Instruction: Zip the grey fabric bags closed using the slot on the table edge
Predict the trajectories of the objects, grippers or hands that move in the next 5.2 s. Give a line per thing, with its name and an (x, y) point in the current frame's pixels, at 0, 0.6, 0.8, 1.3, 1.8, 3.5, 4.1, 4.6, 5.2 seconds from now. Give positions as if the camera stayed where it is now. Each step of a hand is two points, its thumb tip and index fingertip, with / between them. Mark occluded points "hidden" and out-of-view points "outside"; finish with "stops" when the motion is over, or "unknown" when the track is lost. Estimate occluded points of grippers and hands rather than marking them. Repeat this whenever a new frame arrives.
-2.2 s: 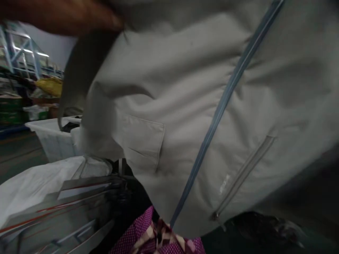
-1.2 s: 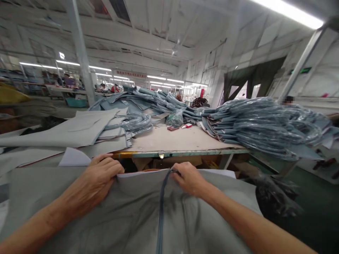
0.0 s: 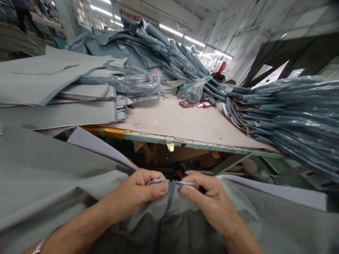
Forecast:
grey fabric bag with blue zipper: (162, 229) (165, 208) (167, 214) (167, 221) (167, 225) (167, 210) (157, 177) (159, 176) (162, 174)
left hand: (174, 187)/(160, 196) (172, 180)/(162, 194) (165, 183)/(156, 194) (168, 179)/(164, 194) (173, 186)/(165, 193) (160, 144)/(151, 147) (168, 151)/(160, 156) (170, 152)/(162, 157) (171, 150)/(163, 155)
right hand: (179, 188)/(180, 196) (172, 187)/(175, 189) (175, 184)/(173, 188) (182, 183)/(180, 192) (182, 182)/(178, 194) (221, 151)/(217, 165) (178, 149)/(184, 159) (176, 149)/(181, 159) (175, 146)/(180, 156)

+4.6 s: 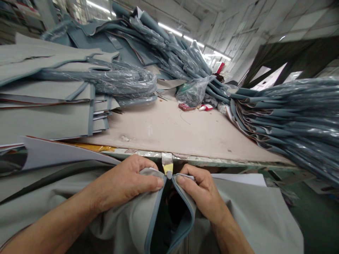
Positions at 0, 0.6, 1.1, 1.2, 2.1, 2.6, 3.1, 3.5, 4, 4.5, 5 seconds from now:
grey fabric bag with blue zipper: (148, 229) (154, 225) (159, 220) (160, 218) (161, 201) stops
left hand: (167, 184)/(156, 189) (169, 180)/(157, 185) (171, 175)/(160, 181) (171, 173)/(159, 180) (168, 175)/(160, 185) (166, 176)/(160, 186) (166, 177)/(162, 188) (166, 177)/(163, 187) (167, 177)/(160, 186) (167, 176)/(159, 186) (168, 172)/(158, 181)
right hand: (176, 176)/(183, 189) (175, 172)/(181, 185) (176, 169)/(180, 184) (176, 168)/(180, 182) (175, 169)/(175, 184) (175, 172)/(172, 185) (176, 174)/(172, 185) (176, 174)/(173, 186) (176, 175)/(172, 186) (176, 174)/(172, 188) (176, 169)/(174, 183)

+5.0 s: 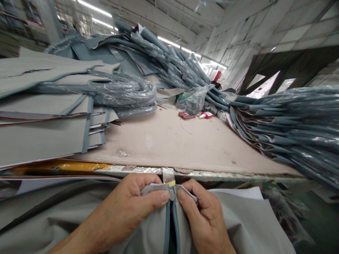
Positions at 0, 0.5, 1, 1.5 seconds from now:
grey fabric bag with blue zipper: (164, 233) outside (159, 231) (164, 225)
left hand: (170, 194)/(159, 204) (178, 168)/(170, 177) (187, 125)/(183, 126) (178, 119)/(175, 116)
right hand: (180, 189)/(177, 206) (182, 167)/(188, 183) (192, 125)/(195, 135) (183, 122)/(186, 130)

